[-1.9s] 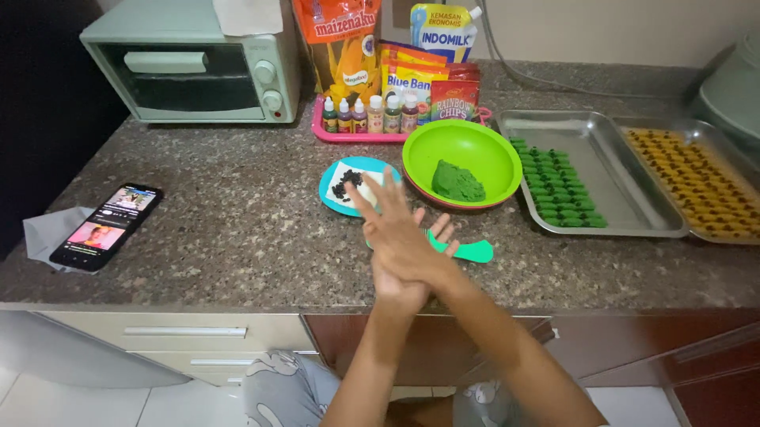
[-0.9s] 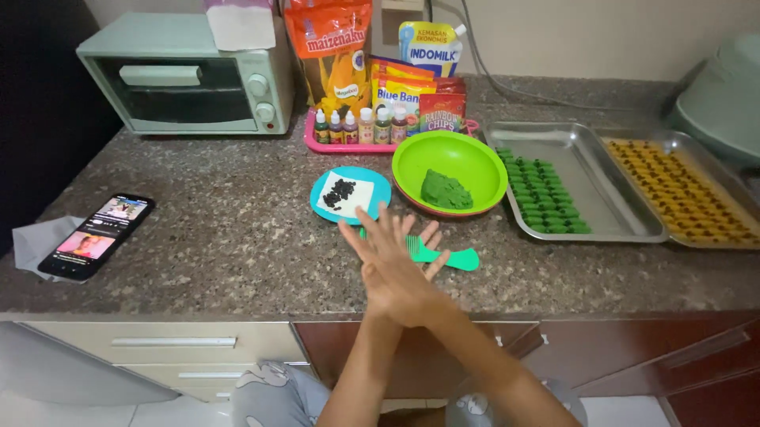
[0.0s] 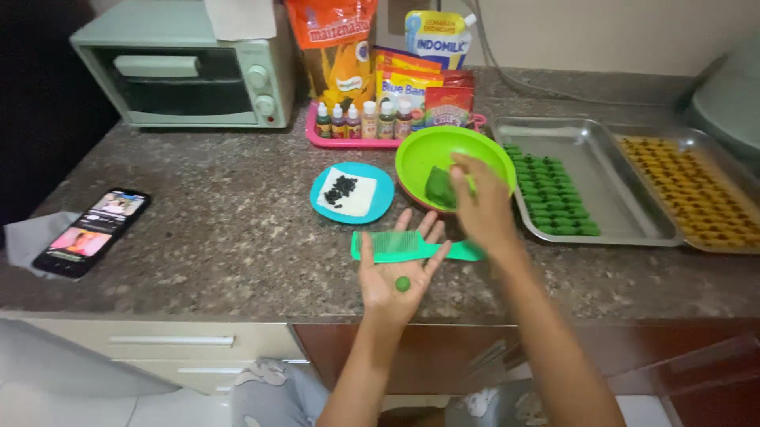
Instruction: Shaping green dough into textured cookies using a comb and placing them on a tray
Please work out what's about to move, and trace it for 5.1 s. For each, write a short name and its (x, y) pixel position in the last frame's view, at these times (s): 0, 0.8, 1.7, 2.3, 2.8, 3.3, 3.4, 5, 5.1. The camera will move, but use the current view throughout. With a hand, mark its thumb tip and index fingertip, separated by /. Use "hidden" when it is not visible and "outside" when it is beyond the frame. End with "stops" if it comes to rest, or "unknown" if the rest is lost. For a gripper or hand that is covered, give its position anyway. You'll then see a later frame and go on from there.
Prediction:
small green dough piece: (403, 283) (412, 270) (410, 271) (400, 277) hidden hidden hidden hidden (394, 273)
left hand: (363, 229)/(409, 211) (378, 224)/(424, 212) (375, 226)/(419, 211) (367, 230)/(414, 211) (374, 227)/(415, 214) (365, 227)/(404, 206) (366, 230)/(403, 204) (390, 234)/(377, 190) (359, 226)/(394, 204)
right hand: (453, 171)/(445, 163) (479, 191)/(479, 194) (453, 211)/(452, 212) (418, 287)/(403, 277) (380, 230)/(363, 206) (351, 232)/(337, 198) (363, 231)/(345, 195) (373, 225)/(352, 194) (372, 214)/(348, 186)

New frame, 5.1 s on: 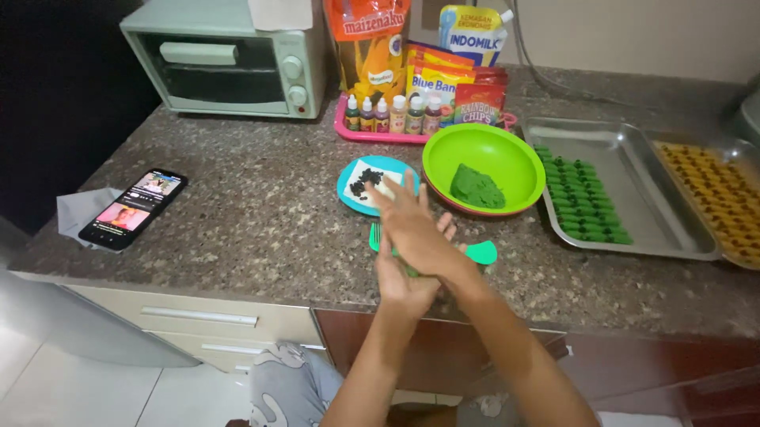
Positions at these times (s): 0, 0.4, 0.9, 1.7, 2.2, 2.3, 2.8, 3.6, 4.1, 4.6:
green plastic comb: (432, 246) (381, 244) (367, 247) (367, 248) (367, 247) (366, 245) (361, 246) (367, 248) stops
small green dough piece: (412, 272) hidden hidden hidden hidden hidden hidden hidden (356, 237) (360, 245)
left hand: (381, 223)/(416, 203) (335, 234)/(353, 207) (315, 225)/(359, 205) (315, 259)/(319, 218) (309, 239)/(335, 208) (305, 257)/(305, 213) (311, 222)/(350, 199) (328, 224)/(361, 204) (342, 231)/(367, 212) (338, 230)/(367, 211)
right hand: (395, 211)/(372, 182) (342, 245)/(330, 217) (329, 222)/(322, 195) (337, 228)/(354, 194) (320, 223)/(335, 186) (319, 232)/(348, 196) (311, 263)/(305, 215) (330, 178)/(329, 146) (362, 220)/(354, 202) (349, 248)/(351, 240)

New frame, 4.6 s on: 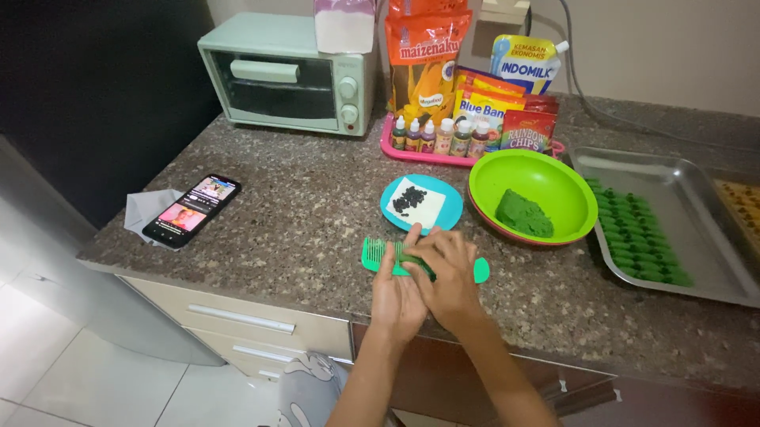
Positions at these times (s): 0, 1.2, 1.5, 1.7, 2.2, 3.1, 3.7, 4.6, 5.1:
green plastic comb: (423, 262) (425, 264) (426, 265) (424, 263) (406, 257) stops
small green dough piece: (412, 260) (414, 255) (415, 255) (411, 253) (394, 247) stops
left hand: (391, 243)/(418, 227) (398, 243)/(419, 230) (399, 243)/(423, 232) (397, 242)/(423, 232) (379, 232)/(408, 224) stops
right hand: (403, 263)/(405, 255) (420, 267)/(421, 251) (419, 264)/(420, 252) (424, 259)/(425, 246) (417, 211)/(413, 209) (395, 239)/(393, 235) (408, 217)/(401, 214) (385, 246)/(387, 244) (383, 250)/(385, 242)

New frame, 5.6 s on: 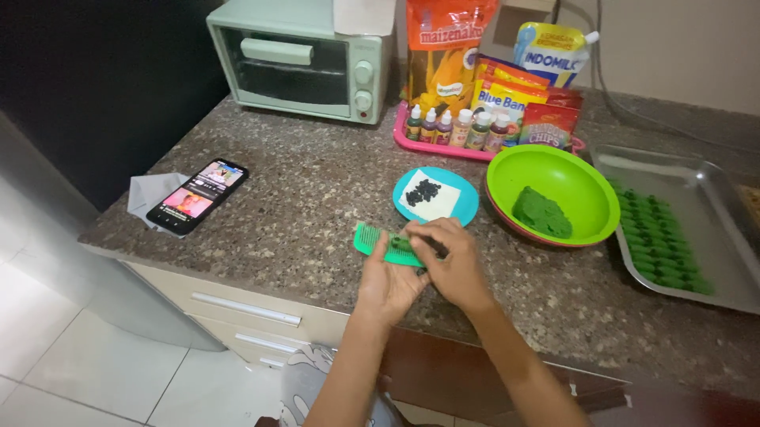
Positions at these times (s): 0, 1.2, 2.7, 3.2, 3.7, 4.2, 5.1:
green plastic comb: (416, 253) (578, 291) (600, 281) (599, 284) (556, 279) (525, 261) (523, 260)
small green dough piece: (403, 243) (626, 269) (726, 289) stops
left hand: (385, 233)/(413, 225) (553, 256)/(586, 260) (580, 248)/(604, 253) (579, 250)/(604, 252) (538, 247)/(562, 248) (497, 233)/(524, 224) (493, 232)/(520, 223)
right hand: (411, 242)/(405, 230) (636, 275)/(634, 262) (750, 292)/(730, 281) outside (591, 220)/(587, 214) (551, 233)/(572, 225) (566, 221)/(569, 226)

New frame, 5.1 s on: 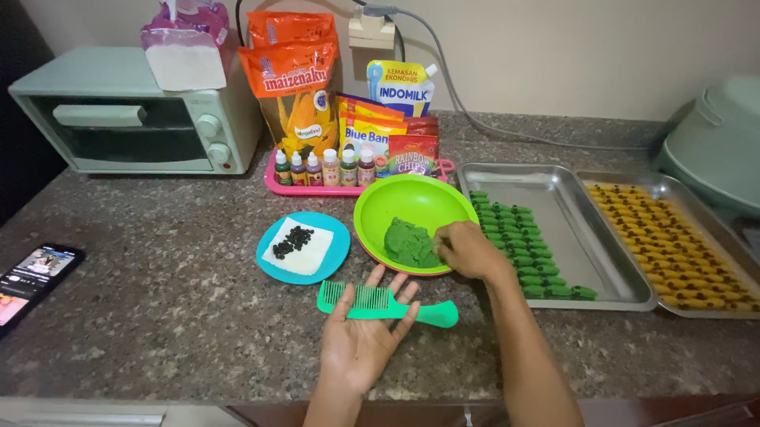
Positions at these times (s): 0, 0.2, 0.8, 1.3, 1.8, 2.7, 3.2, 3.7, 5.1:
green plastic comb: (387, 306) (385, 305) (382, 305) (383, 311) (382, 321) (383, 318) (384, 320) (378, 321) (380, 325)
small green dough piece: hidden (443, 239) (368, 323) (363, 344) (364, 349) (365, 346) (366, 347) (363, 348) (364, 353)
left hand: (351, 283)/(383, 265) (349, 283)/(381, 265) (350, 288)/(378, 272) (355, 293)/(383, 274) (350, 298)/(379, 280) (350, 296)/(382, 278) (353, 295)/(381, 279) (345, 298)/(379, 277) (351, 302)/(381, 283)
right hand: (440, 250)/(443, 254) (436, 241)/(437, 242) (366, 330)/(367, 317) (378, 344)/(360, 345) (416, 250)/(416, 243) (427, 244)/(427, 246) (429, 249)/(432, 254) (402, 280)/(404, 284) (438, 258)/(430, 261)

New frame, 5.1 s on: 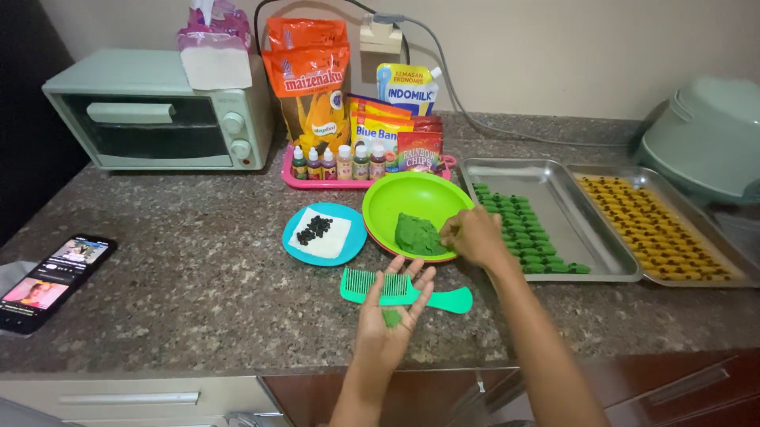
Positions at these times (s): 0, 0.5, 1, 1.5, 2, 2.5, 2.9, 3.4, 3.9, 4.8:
small green dough piece: (392, 318) (390, 316) (390, 319) hidden hidden hidden (392, 323) (392, 330) (391, 336) hidden
left hand: (379, 273)/(403, 258) (378, 273)/(400, 255) (379, 272)/(403, 256) (351, 266)/(389, 247) (358, 267)/(403, 256) (356, 281)/(403, 262) (356, 264)/(400, 248) (346, 271)/(390, 248) (348, 265)/(398, 254) (353, 275)/(383, 252)
right hand: (450, 238)/(442, 241) (411, 280)/(406, 281) (412, 322)/(391, 317) (351, 296)/(331, 250) (326, 305)/(313, 260) (373, 331)/(353, 288) (357, 284)/(334, 240) (346, 266)/(334, 228) (365, 259)/(387, 225) (359, 265)/(352, 228)

